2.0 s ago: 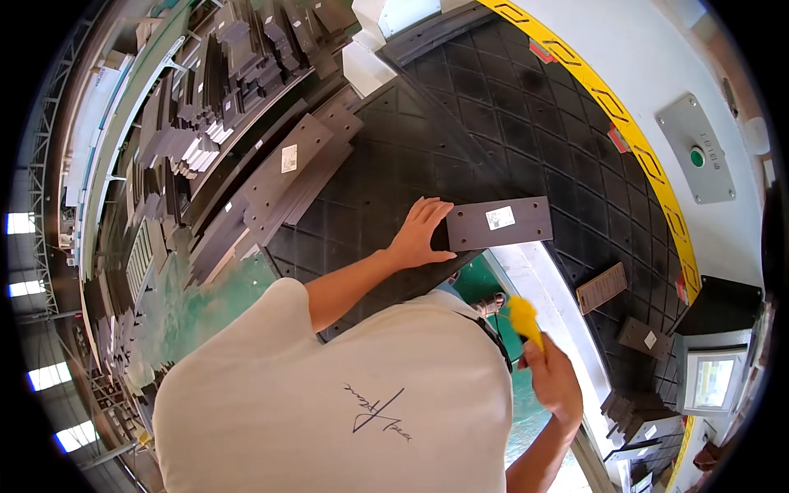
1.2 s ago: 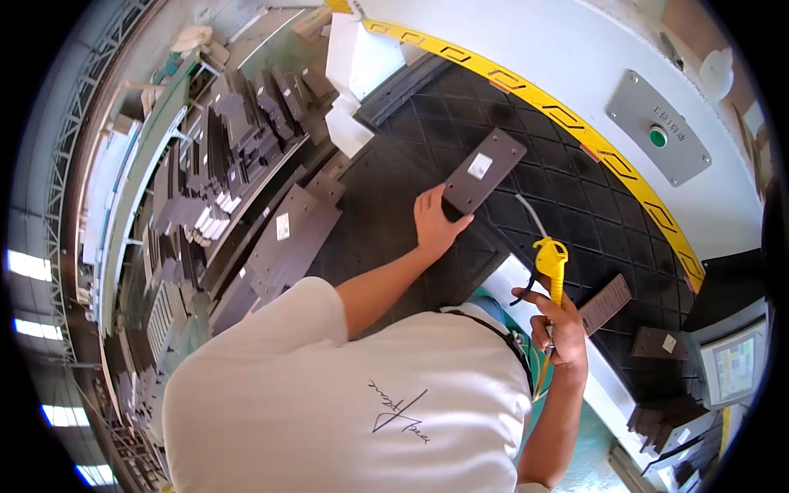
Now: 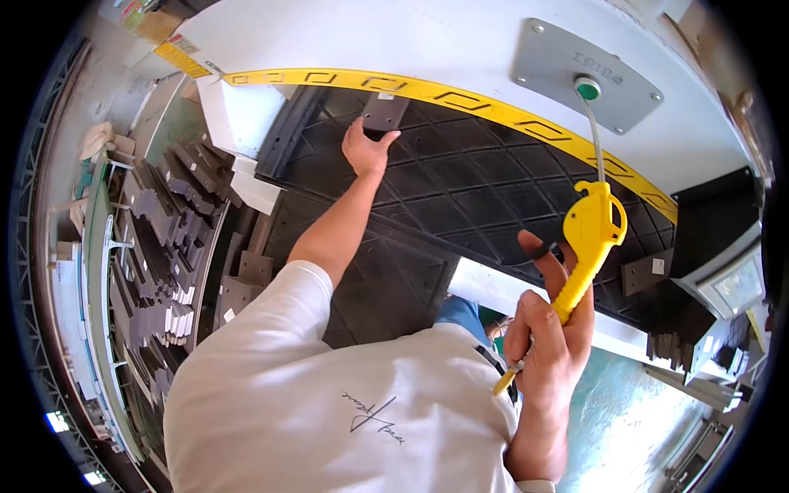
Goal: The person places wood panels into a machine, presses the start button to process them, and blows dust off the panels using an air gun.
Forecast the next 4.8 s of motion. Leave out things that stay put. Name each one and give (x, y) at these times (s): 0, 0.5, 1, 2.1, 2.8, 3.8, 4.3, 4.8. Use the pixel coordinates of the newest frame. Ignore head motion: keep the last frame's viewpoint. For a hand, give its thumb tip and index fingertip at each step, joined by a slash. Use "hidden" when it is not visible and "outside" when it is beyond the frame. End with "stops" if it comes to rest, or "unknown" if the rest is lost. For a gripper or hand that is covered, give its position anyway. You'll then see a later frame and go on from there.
yellow air gun: (593, 229) (572, 260) (536, 356) (574, 444) (536, 405) (508, 401) (519, 402) (539, 405)
brown drilled wood panel with label: (648, 271) (648, 271) (648, 271) (655, 300) (655, 310) stops
left hand: (396, 135)/(364, 119) (395, 134)/(363, 121) (495, 203)/(487, 186) (628, 332)/(641, 300) (562, 272)/(554, 258) (565, 277)/(563, 260) (568, 262)/(562, 257) (527, 214)/(528, 226)
right hand: (536, 298)/(561, 243) (525, 333)/(538, 281) (517, 394)/(519, 373) (547, 452)/(562, 445) (524, 434)/(526, 415) (514, 428)/(507, 407) (522, 430)/(518, 406) (548, 421)/(535, 420)

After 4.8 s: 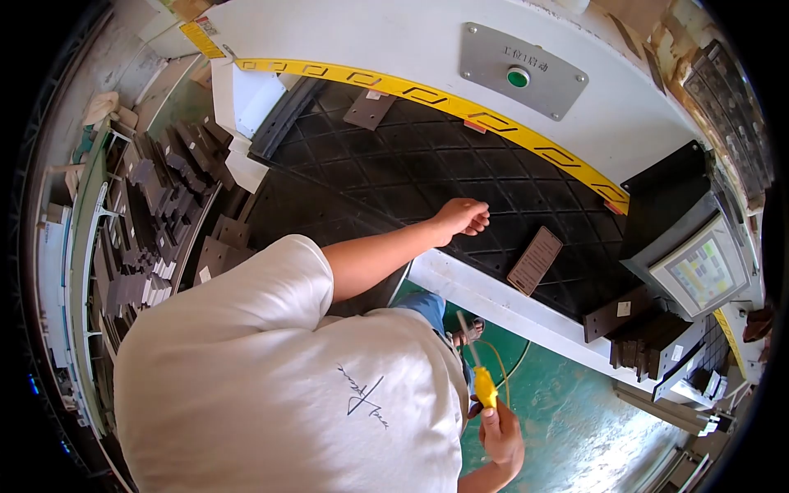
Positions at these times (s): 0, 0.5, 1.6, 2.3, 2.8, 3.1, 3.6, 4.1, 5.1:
yellow air gun: (485, 386) (481, 390) (496, 375) (482, 377) (499, 328) (457, 303) (466, 277) (471, 263) (474, 284)
brown drilled wood panel with label: (370, 107) (370, 107) (370, 107) (373, 104) (401, 123) (393, 170) (389, 174) (385, 172) (357, 137)
left hand: (485, 205)/(486, 217) (523, 272)/(521, 251) (367, 126)/(353, 120) (379, 125)/(363, 114) (365, 152)/(366, 115) (401, 227)/(416, 179) (409, 223)/(414, 195) (405, 219)/(405, 180) (355, 182)/(342, 162)
right hand: (492, 401)/(481, 403) (488, 413)/(474, 401) (505, 393)/(485, 389) (491, 393)/(469, 394) (509, 347)/(484, 335) (464, 324)/(462, 323) (469, 288)/(460, 305) (463, 282)/(455, 293) (469, 323)/(456, 293)

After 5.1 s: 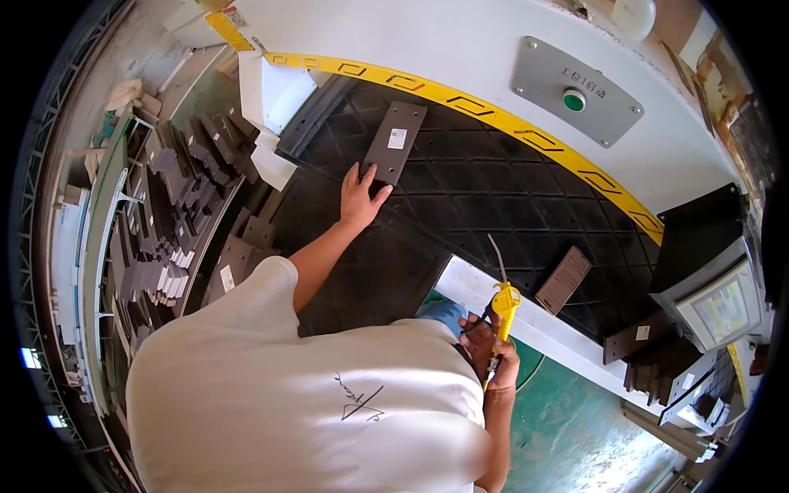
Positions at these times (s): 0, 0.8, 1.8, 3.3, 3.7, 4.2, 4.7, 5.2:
yellow air gun: (505, 304) (499, 304) (481, 265) (436, 260) (461, 307) (459, 326) (460, 329) (478, 335)
brown drilled wood panel with label: (394, 143) (398, 124) (406, 108) stops
left hand: (387, 188)/(375, 166) (403, 165)/(380, 146) (414, 136)/(390, 127) (485, 191)/(475, 178) (554, 281)/(547, 267) (556, 282)/(547, 272) (556, 272)/(548, 269) (552, 281)/(547, 274)
right hand: (498, 343)/(486, 311) (488, 346)/(481, 313) (450, 320)/(457, 270) (429, 307)/(436, 269) (456, 349)/(444, 314) (457, 371)/(440, 335) (460, 371)/(442, 338) (475, 376)/(469, 339)

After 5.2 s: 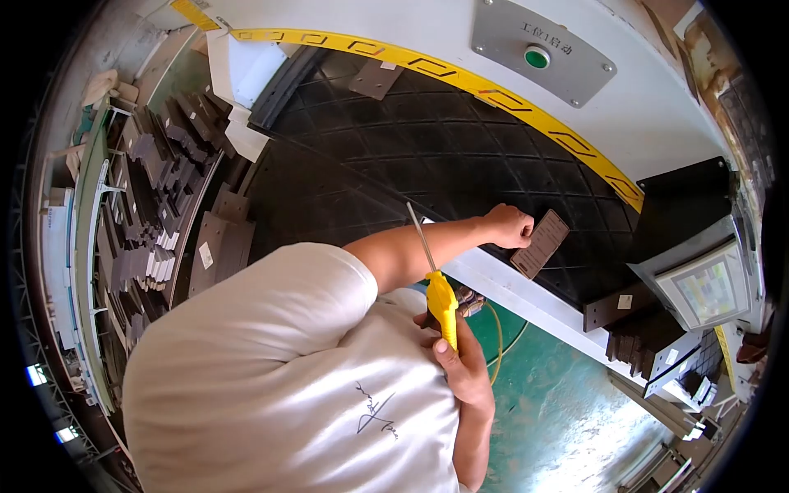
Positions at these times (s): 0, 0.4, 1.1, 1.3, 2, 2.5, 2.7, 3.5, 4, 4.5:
yellow air gun: (441, 299) (432, 313) (424, 314) (424, 311) (416, 304) (485, 424) (539, 458) (524, 448) (488, 417) (491, 371)
left hand: (528, 244)/(523, 238) (528, 249)/(523, 235) (524, 252)/(523, 237) (524, 256)/(523, 237) (526, 252)/(522, 238) (530, 246)/(523, 239) (528, 247)/(522, 239) (522, 252)/(523, 238) (524, 252)/(524, 236) (458, 147)/(459, 146)
right hand: (436, 342)/(434, 304) (428, 353)/(432, 320) (418, 352)/(422, 324) (419, 349)/(424, 318) (411, 340)/(416, 314) (482, 445)/(478, 429) (506, 457)/(501, 446) (495, 453)/(496, 439) (473, 440)/(486, 414) (480, 393)/(476, 384)

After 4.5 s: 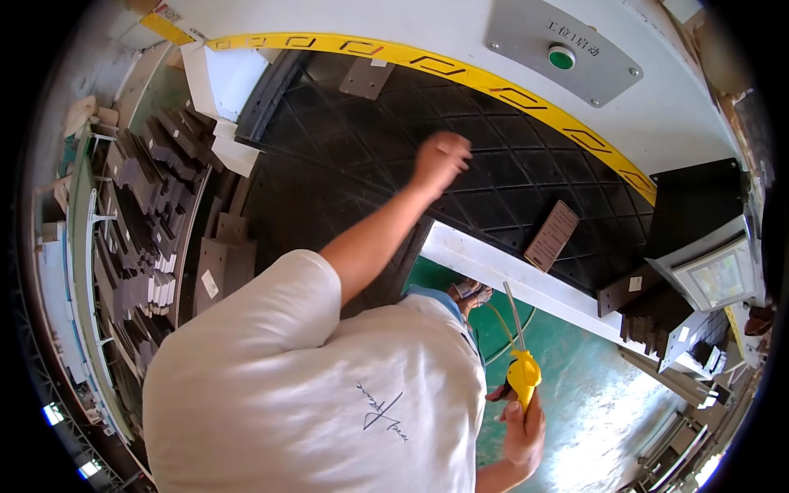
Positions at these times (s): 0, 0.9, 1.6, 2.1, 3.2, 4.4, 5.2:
yellow air gun: (523, 375) (452, 263) (489, 226) (473, 255) (525, 285) (503, 326) (534, 316)
brown drilled wood panel with label: (367, 76) (418, 144) (417, 198) (421, 200) (426, 202) (436, 216) (431, 216)
left hand: (465, 145)/(465, 144) (399, 194)/(377, 161) (394, 251)/(374, 216) (395, 253)/(375, 216) (398, 250)/(383, 209) (411, 251)/(403, 203) (409, 254)/(398, 205)
right hand: (515, 399)/(509, 388) (454, 284)/(454, 297) (486, 244)/(495, 252) (473, 281)/(481, 281) (515, 312)/(521, 305) (499, 350)/(493, 353) (505, 350)/(504, 313)

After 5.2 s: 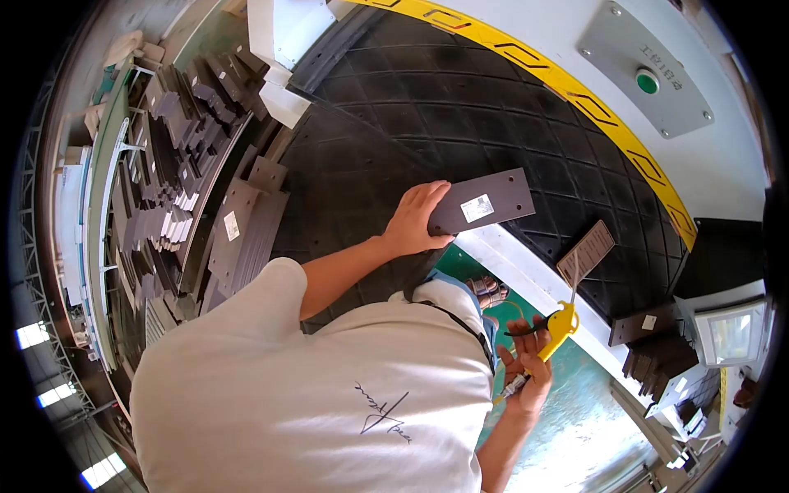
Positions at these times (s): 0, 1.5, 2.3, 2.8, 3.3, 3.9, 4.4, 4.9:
yellow air gun: (560, 327) (544, 429) (569, 403) (561, 297) (577, 275) (490, 302) (455, 288) (517, 263)
brown drilled wood panel with label: (480, 203) (698, 390) (690, 388) stops
brown drilled wood panel with label: (232, 227) (232, 227) (232, 227) (234, 229) (302, 196) (467, 176) (446, 194) (442, 207)
left hand: (447, 237)/(448, 184) (677, 406)/(701, 383) (495, 258)/(501, 243) (253, 266)/(222, 233) (297, 244)/(271, 204) (436, 221)/(421, 175) (415, 244)/(394, 202) (406, 258)/(387, 217)
right hand: (526, 355)/(531, 318) (526, 442)/(535, 419) (561, 426)/(554, 408) (563, 317)/(566, 300) (576, 296)/(587, 274) (510, 320)/(476, 318) (466, 317)/(465, 324) (524, 289)/(518, 292)

